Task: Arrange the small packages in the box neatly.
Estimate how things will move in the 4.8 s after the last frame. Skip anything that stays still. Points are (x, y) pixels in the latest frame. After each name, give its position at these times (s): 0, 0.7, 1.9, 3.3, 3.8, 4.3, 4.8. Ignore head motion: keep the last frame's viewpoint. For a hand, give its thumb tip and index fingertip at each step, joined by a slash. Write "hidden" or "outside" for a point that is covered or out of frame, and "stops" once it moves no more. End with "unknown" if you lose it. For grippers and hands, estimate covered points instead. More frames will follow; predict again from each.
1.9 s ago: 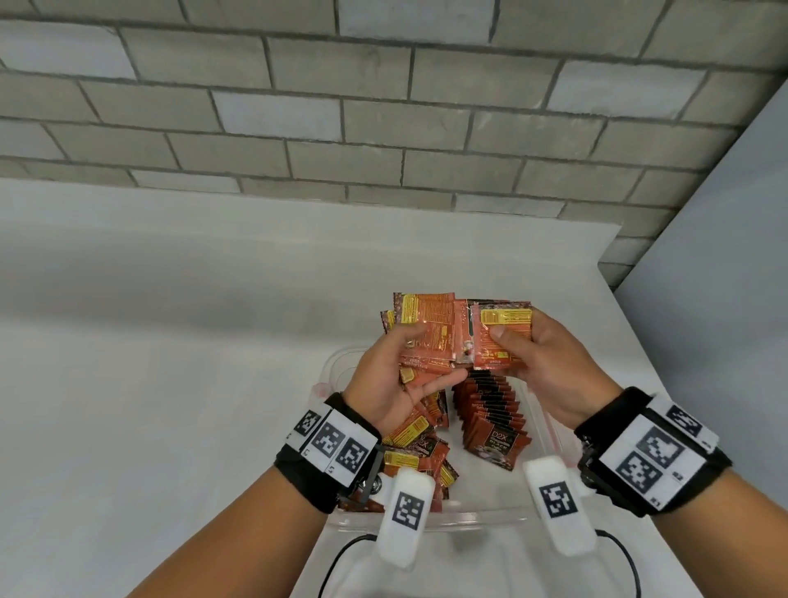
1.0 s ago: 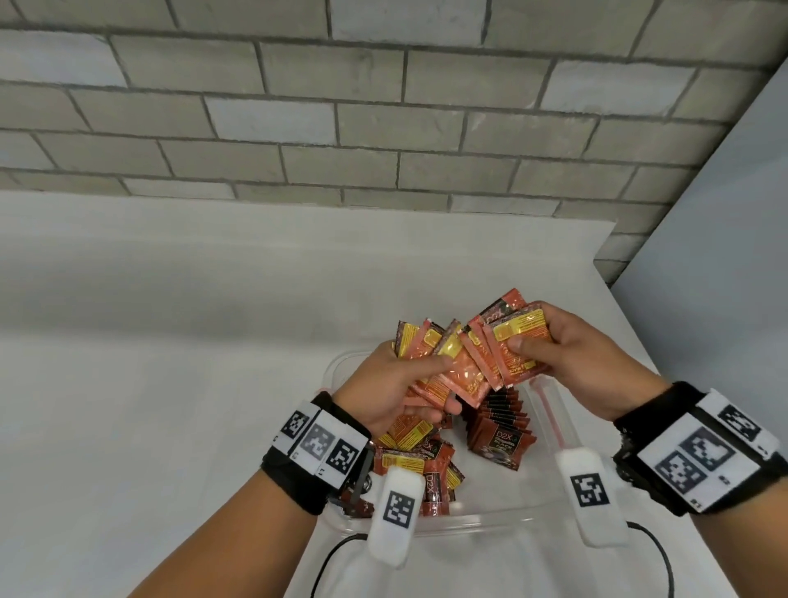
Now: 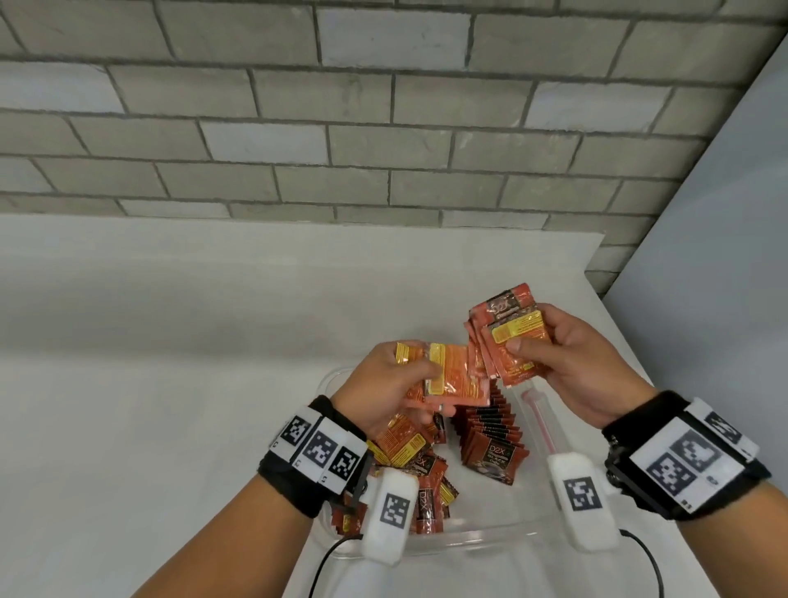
handful of orange coffee sachets: (478, 355) (487, 350) (441, 397) (451, 392) (435, 372) (454, 390) (453, 399)
left hand: (445, 366)/(454, 362) (438, 353)/(444, 336) (458, 374)/(463, 379) (469, 369)/(487, 364) (453, 348)/(465, 330) (477, 381)/(489, 367) (464, 397)/(478, 384)
right hand: (505, 342)/(496, 315) (510, 353)/(491, 329) (420, 470)/(438, 308) (427, 432)/(428, 341) (435, 402)/(429, 344) (428, 439)/(441, 323) (423, 446)/(436, 328)

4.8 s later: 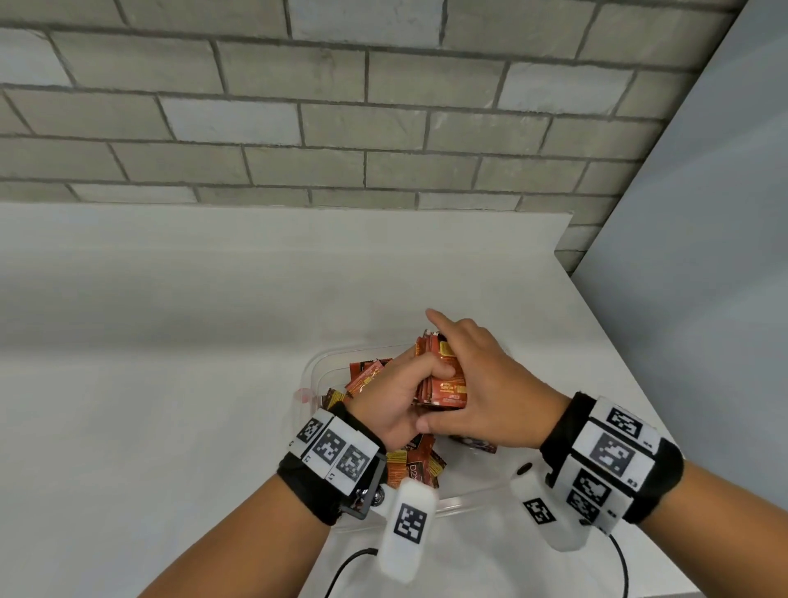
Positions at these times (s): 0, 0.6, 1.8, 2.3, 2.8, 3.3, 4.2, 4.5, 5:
handful of orange coffee sachets: (441, 372) (423, 368) (384, 341) (380, 345) (382, 346) (422, 369) (414, 360) (397, 355) (391, 348)
orange and black coffee sachet: hidden (472, 326) (480, 436) (471, 433) (475, 437) (483, 436) (483, 436) hidden hidden
orange and black coffee sachet: hidden (424, 370) (386, 343) (380, 346) (382, 348) (437, 370) (467, 379) (486, 437) (476, 437)
left hand: (451, 370)/(464, 357) (424, 333)/(451, 341) (404, 330)/(408, 314) (400, 330)/(403, 309) (402, 332)/(406, 322) (450, 375)/(455, 333) (444, 360)/(442, 331) (420, 345)/(422, 320) (412, 336)/(417, 314)
right hand: (414, 419)/(422, 305) (477, 329)/(490, 328) (502, 416)/(497, 425) (499, 412)/(495, 425) (489, 417)/(493, 414) (457, 350)/(452, 327) (482, 368)/(486, 365) (499, 431)/(499, 436) (500, 423)/(502, 429)

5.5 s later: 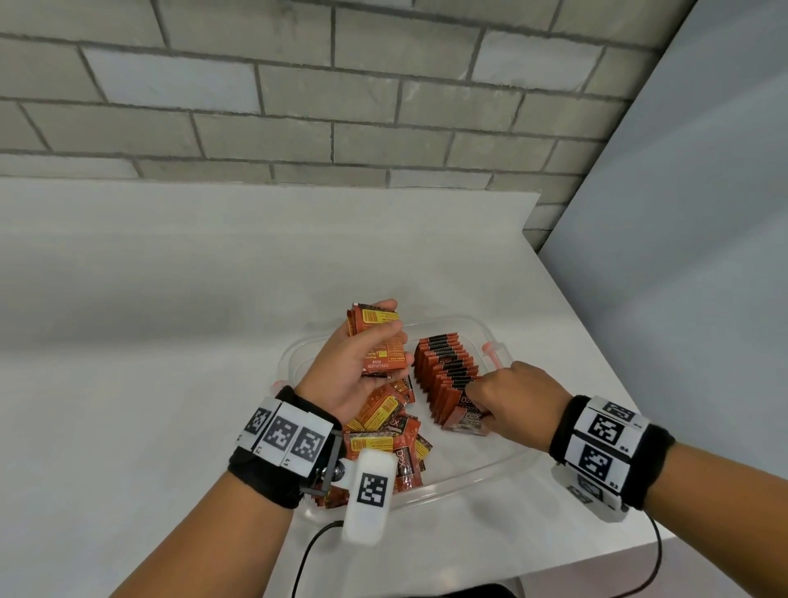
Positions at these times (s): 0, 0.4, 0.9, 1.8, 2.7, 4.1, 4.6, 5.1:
handful of orange coffee sachets: (378, 339) (382, 341) (392, 344) (407, 352) (377, 346) (376, 342) (387, 347) (392, 353)
orange and black coffee sachet: hidden hidden hidden (416, 357) (424, 356) (481, 424) (471, 432) (472, 435)
left hand: (400, 325)/(403, 301) (388, 325)/(404, 309) (398, 326)/(414, 313) (420, 342)/(426, 331) (408, 350)/(408, 308) (397, 328)/(398, 309) (407, 335)/(410, 310) (408, 340)/(417, 320)
right hand: (484, 402)/(482, 404) (473, 415)/(482, 402) (477, 414)/(483, 401) (466, 377)/(477, 367) (434, 380)/(436, 349) (490, 405)/(485, 406) (490, 407)/(495, 413) (487, 410)/(489, 408)

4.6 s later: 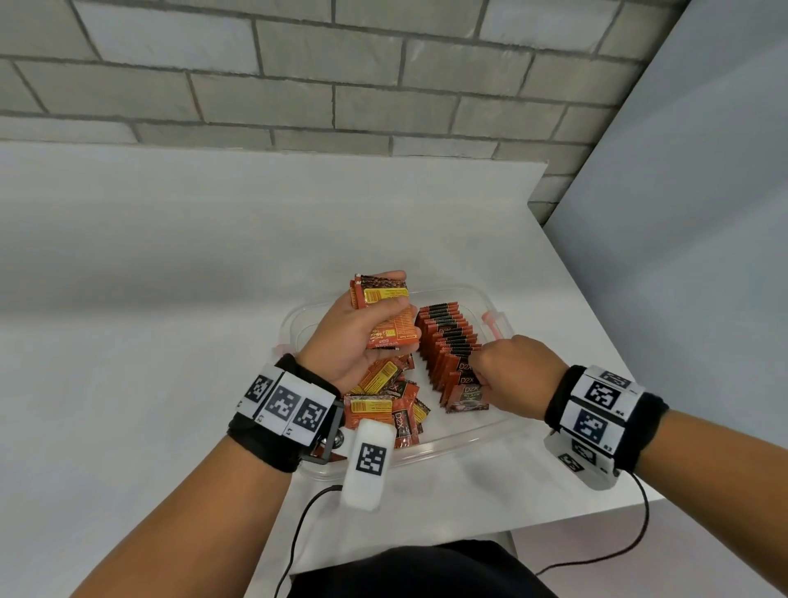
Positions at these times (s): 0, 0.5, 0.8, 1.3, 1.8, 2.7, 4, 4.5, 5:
handful of orange coffee sachets: (387, 311) (391, 317) (402, 327) (394, 323) (378, 307) (380, 307) (379, 310) stops
orange and black coffee sachet: hidden hidden (407, 335) (418, 327) (417, 311) (464, 399) (463, 393) stops
left hand: (406, 299)/(410, 274) (407, 303)/(416, 285) (412, 323)/(422, 307) (415, 307)/(425, 301) (400, 304)/(407, 274) (398, 296)/(400, 280) (394, 297)/(398, 283) stops
right hand: (488, 372)/(492, 378) (484, 375)/(486, 373) (476, 348)/(476, 339) (441, 308)/(450, 305) (431, 346)/(435, 334) (488, 381)/(489, 388) (496, 383)/(493, 386) (492, 371)/(486, 382) (479, 383)/(477, 366)

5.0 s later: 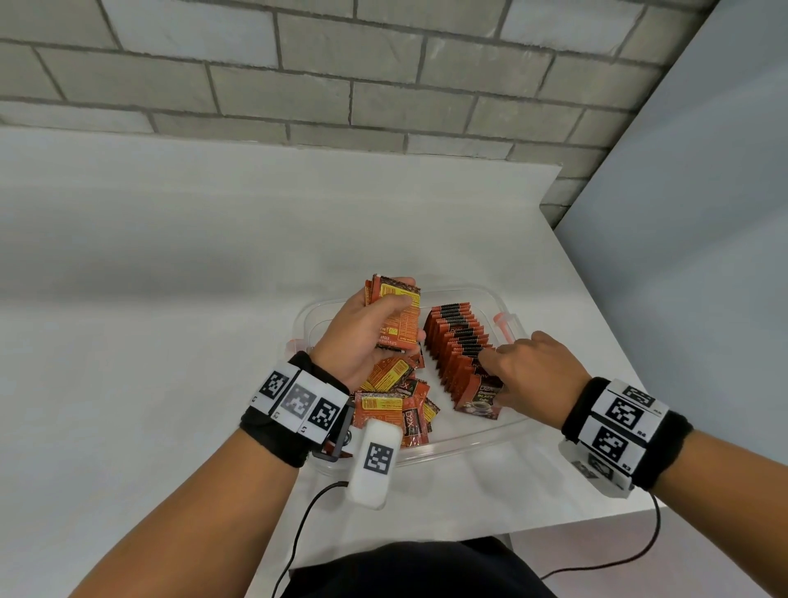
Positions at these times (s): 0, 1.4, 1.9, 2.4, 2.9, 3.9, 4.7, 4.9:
handful of orange coffee sachets: (395, 313) (417, 311) (386, 304) (390, 305) (395, 304) (409, 315) hidden hidden
orange and black coffee sachet: hidden (461, 326) (484, 398) (479, 398) (483, 397) (493, 398) hidden hidden
orange and black coffee sachet: hidden hidden hidden hidden hidden (462, 276) (494, 400) (484, 402)
left hand: (407, 297)/(415, 281) (443, 306)/(449, 289) (395, 273)/(407, 276) (402, 277)/(411, 278) (407, 275)/(417, 278) (429, 279)/(441, 294) (420, 289)/(423, 296) (424, 296)/(425, 297)
right hand: (491, 385)/(488, 367) (471, 318)/(460, 287) (507, 383)/(506, 393) (502, 372)/(500, 384) (491, 391)/(500, 374) (482, 285)/(500, 289) (503, 396)/(499, 389) (497, 394)/(498, 396)

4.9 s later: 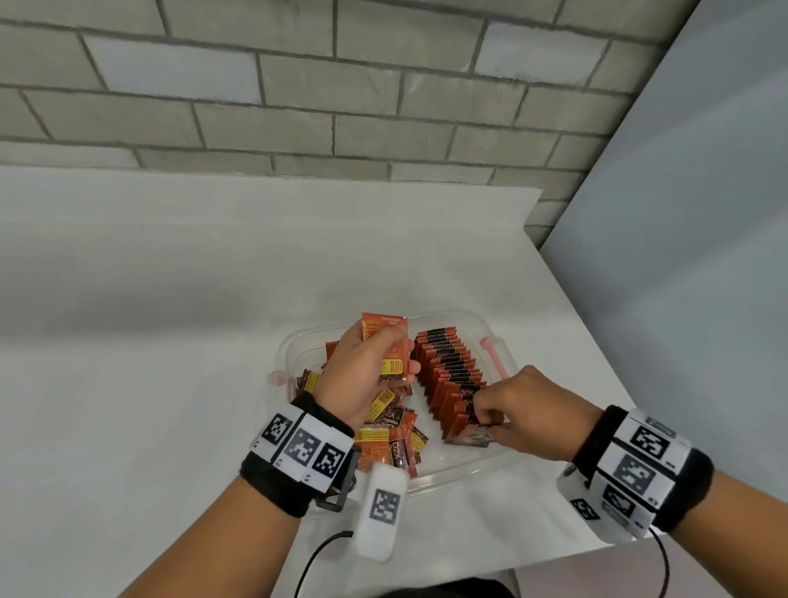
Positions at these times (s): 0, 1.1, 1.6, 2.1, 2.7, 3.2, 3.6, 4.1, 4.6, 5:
orange and black coffee sachet: (387, 344) (403, 357) (448, 352) (452, 331) (469, 337) (488, 389) (473, 440) stops
left hand: (406, 323)/(408, 324) (411, 341)/(415, 341) (453, 341)/(454, 344) (436, 340)/(434, 307) (469, 342)/(466, 329) (437, 328)/(435, 342) (450, 352)/(458, 374) (451, 348)/(438, 363) (448, 352)/(462, 370) (443, 351)/(457, 375)
right hand: (485, 421)/(486, 423) (477, 422)/(477, 408) (472, 348)/(467, 324) (489, 339)/(475, 317) (489, 329)/(482, 317) (494, 368)/(471, 352) (477, 428)/(465, 430) (476, 412)/(472, 425) (478, 434)/(475, 418) (485, 408)/(477, 413)

